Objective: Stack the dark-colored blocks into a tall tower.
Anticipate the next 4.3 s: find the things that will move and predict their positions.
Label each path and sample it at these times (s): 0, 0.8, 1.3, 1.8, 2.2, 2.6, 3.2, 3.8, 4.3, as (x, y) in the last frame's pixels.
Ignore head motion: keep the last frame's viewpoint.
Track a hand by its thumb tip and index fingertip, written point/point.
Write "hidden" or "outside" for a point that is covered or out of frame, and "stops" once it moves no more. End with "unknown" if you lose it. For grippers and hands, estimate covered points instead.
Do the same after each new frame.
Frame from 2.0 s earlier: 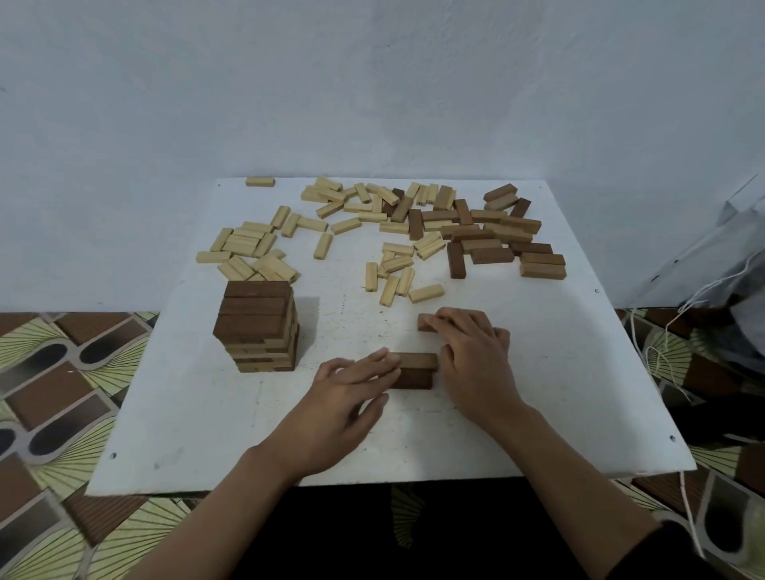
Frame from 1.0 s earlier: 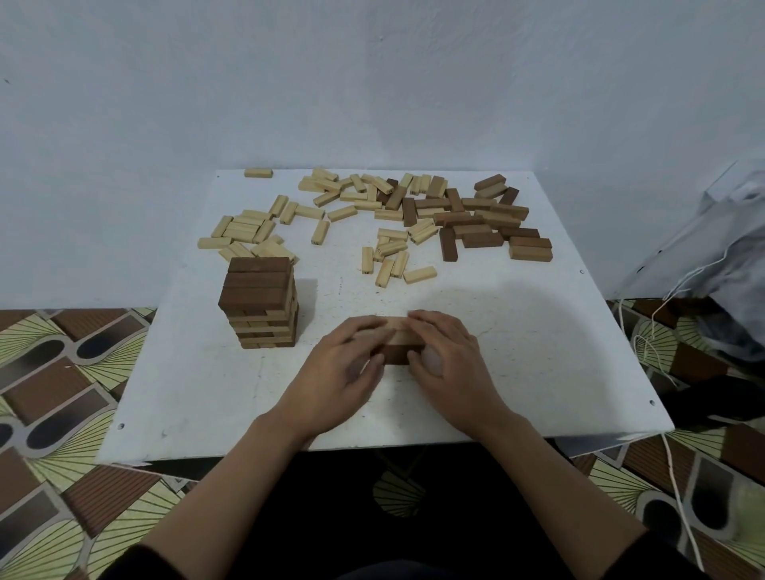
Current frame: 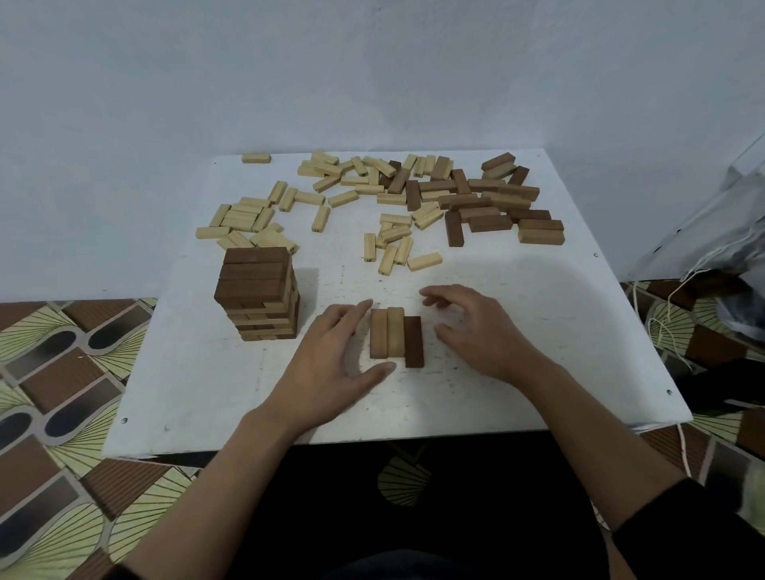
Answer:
dark red-brown wooden block: (414, 342) (414, 328) (414, 329) (415, 329) (415, 329) (414, 329) (415, 329) (424, 327) (412, 304)
tan wooden block: (396, 332) (397, 329) (397, 329) (398, 329) (398, 330) (398, 330) (398, 330) (405, 328) (390, 305)
reddish-brown wooden block: (379, 332) (381, 328) (381, 328) (381, 329) (381, 329) (381, 330) (381, 330) (388, 327) (367, 306)
left hand: (394, 362)/(374, 296) (400, 358)/(392, 310) (395, 359)/(387, 298) (399, 359)/(392, 307) (396, 361)/(386, 296) (396, 360)/(385, 301) (397, 361)/(392, 306) (404, 360)/(399, 305) (395, 346)/(385, 277)
right hand: (432, 325)/(422, 286) (403, 362)/(398, 308) (407, 361)/(405, 297) (406, 358)/(402, 305) (404, 360)/(399, 301) (404, 361)/(401, 303) (401, 358)/(400, 303) (408, 359)/(405, 305) (394, 343)/(389, 272)

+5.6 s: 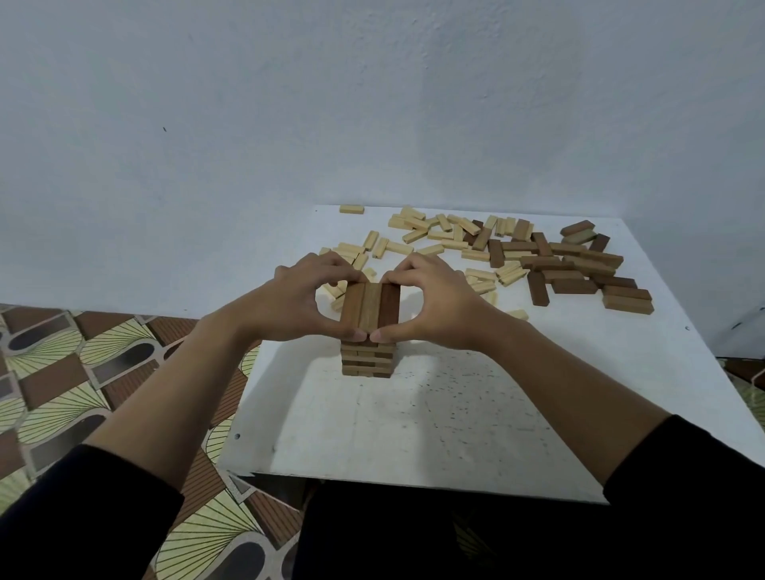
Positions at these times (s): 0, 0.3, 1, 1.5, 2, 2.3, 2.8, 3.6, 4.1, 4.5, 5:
left hand: (366, 334)/(369, 282) (365, 333)/(370, 283) (367, 333)/(369, 284) (366, 340)/(366, 265) (356, 335)/(357, 277) (355, 335)/(359, 283) (355, 336)/(358, 268) (366, 334)/(355, 274) (368, 324)/(359, 268) (408, 271)/(411, 263) (550, 346)/(553, 322)
right hand: (369, 332)/(378, 279) (371, 331)/(380, 276) (371, 333)/(380, 277) (377, 340)/(385, 265) (381, 335)/(395, 272) (380, 337)/(391, 280) (379, 339)/(393, 271) (386, 336)/(401, 274) (390, 321)/(402, 273) (450, 292)/(454, 292) (581, 331)/(582, 330)

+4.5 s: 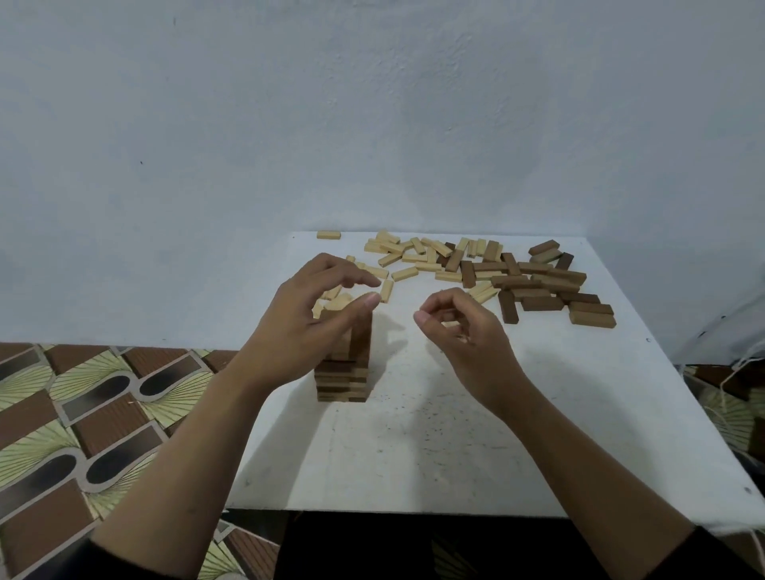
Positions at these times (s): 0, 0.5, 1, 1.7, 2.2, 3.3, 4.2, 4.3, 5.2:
dark brown wooden block: (508, 306) (508, 306) (508, 306) (520, 341) (495, 375) (475, 380) (456, 389) (456, 387) (466, 390)
tan wooden block: (592, 319) (592, 319) (599, 316) (569, 338) (515, 380) (494, 383) (471, 396) (471, 395) (470, 405)
brown wooden block: (541, 304) (541, 304) (541, 304) (541, 304) (541, 304) (538, 366) (485, 405) (483, 404) (468, 422)
left hand: (374, 297)/(378, 290) (518, 364)/(520, 340) (531, 347)/(520, 315) (521, 375)/(528, 361) (497, 417)/(506, 384) (472, 412)/(490, 396) (500, 433)/(466, 417) (490, 429)/(465, 417) (458, 431)/(430, 372)
right hand: (419, 315)/(422, 315) (547, 348)/(547, 347) (570, 340)/(583, 316) (575, 354)/(563, 345) (535, 368)/(514, 365) (546, 392)/(536, 378) (492, 414)/(480, 377) (487, 411)/(476, 361) (491, 431)/(505, 372)

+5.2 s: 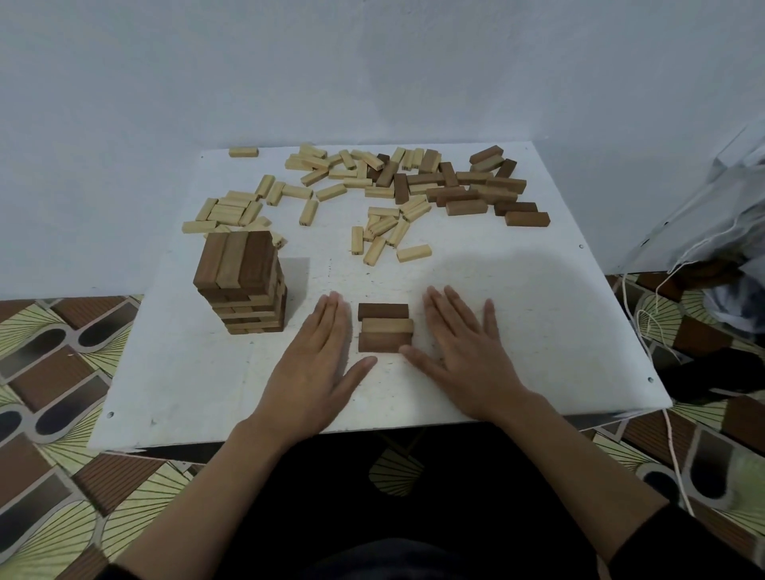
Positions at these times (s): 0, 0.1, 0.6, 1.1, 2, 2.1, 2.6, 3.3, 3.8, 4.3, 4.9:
dark brown wooden block: (382, 311) (382, 311) (384, 308) (384, 309) (384, 309) (385, 309) (384, 310) (397, 291) (318, 231) (236, 222) (231, 230)
tan wooden block: (387, 325) (387, 325) (385, 323) (385, 323) (384, 323) (385, 323) (385, 324) (397, 307) (319, 253) (233, 241) (229, 248)
brown wooden block: (385, 342) (385, 342) (385, 339) (384, 339) (385, 340) (386, 340) (385, 341) (396, 326) (321, 278) (230, 262) (226, 267)
left hand: (373, 352)/(345, 295) (369, 349)/(345, 299) (367, 345)/(353, 302) (366, 347)/(353, 305) (381, 355)/(367, 294) (379, 352)/(368, 300) (380, 349)/(370, 303) (391, 336)/(374, 307) (304, 296)/(296, 232) (204, 272)/(219, 214) (196, 274)/(215, 227)
right hand: (406, 348)/(427, 289) (405, 349)/(421, 294) (403, 342)/(411, 296) (403, 343)/(410, 299) (396, 351)/(405, 286) (394, 354)/(400, 291) (394, 346)/(399, 297) (404, 339)/(406, 285) (340, 291)/(340, 222) (240, 274)/(258, 213) (230, 274)/(248, 215)

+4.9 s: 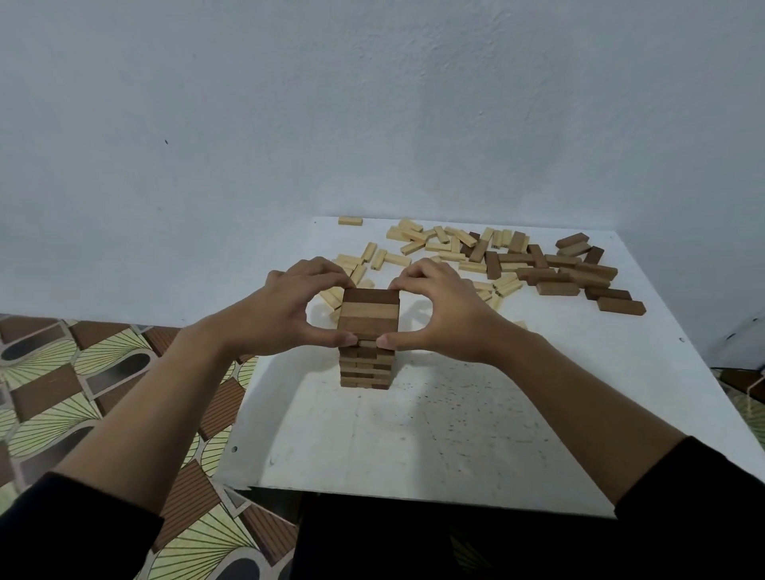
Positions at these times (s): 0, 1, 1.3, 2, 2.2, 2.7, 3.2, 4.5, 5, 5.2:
grayish-brown wooden block: (558, 288) (558, 288) (558, 288) (558, 288) (558, 288) (558, 288) (557, 297) (547, 346) (534, 372) (521, 385)
orange-brown wooden block: (622, 306) (622, 306) (622, 306) (622, 306) (622, 306) (622, 306) (626, 302) (566, 351) (553, 378) (540, 392)
very dark brown wooden block: (607, 294) (607, 294) (607, 294) (607, 294) (607, 294) (607, 294) (607, 294) (601, 300) (571, 362) (556, 388)
left hand: (358, 335)/(356, 291) (354, 338)/(354, 279) (332, 297)/(341, 272) (406, 281)/(412, 283) (493, 291)/(497, 293) (567, 311)/(566, 300) (572, 320)/(562, 290) (554, 363)/(561, 358) (541, 389)/(549, 383) (529, 406)/(537, 400)
right hand: (375, 335)/(384, 283) (374, 343)/(390, 278) (404, 303)/(405, 283) (464, 296)/(462, 302) (524, 297)/(514, 308) (618, 313)/(606, 322) (616, 312)/(615, 304) (608, 320)/(602, 299) (588, 381)/(574, 366) (574, 408)/(560, 394)

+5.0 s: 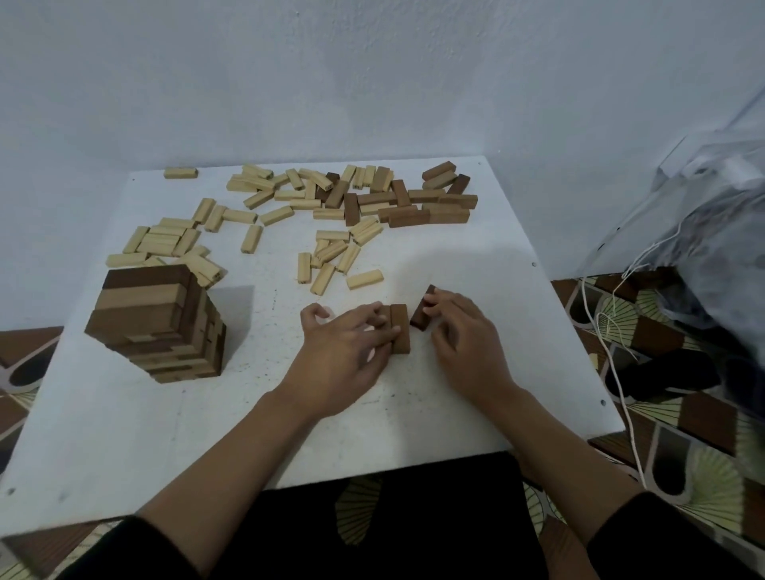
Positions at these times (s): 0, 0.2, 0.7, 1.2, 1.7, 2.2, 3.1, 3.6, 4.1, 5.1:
grayish-brown wooden block: (382, 325) (366, 343) (322, 376) (310, 381) (309, 380) (310, 380) (311, 380) (312, 380) (300, 365) (80, 281)
orange-brown wooden block: (400, 329) (385, 348) (340, 378) (330, 382) (330, 379) (330, 378) (330, 378) (330, 380) (325, 362) (112, 279)
very dark brown wooden block: (424, 307) (406, 338) (359, 374) (349, 377) (348, 375) (349, 374) (350, 376) (350, 377) (351, 359) (143, 275)
left hand: (386, 344)/(399, 334) (372, 365)/(385, 356) (325, 395)/(338, 378) (318, 418)/(308, 343) (326, 415)/(309, 350) (329, 417)/(320, 357) (331, 415)/(328, 353) (333, 417)/(329, 355) (330, 406)/(323, 325) (93, 321)/(122, 245)
right hand: (440, 324)/(427, 311) (424, 356)/(409, 345) (371, 389)/(355, 377) (344, 413)/(349, 336) (336, 408)/(341, 341) (330, 411)/(335, 342) (338, 408)/(339, 343) (332, 410)/(334, 351) (331, 403)/(328, 328) (108, 320)/(134, 229)

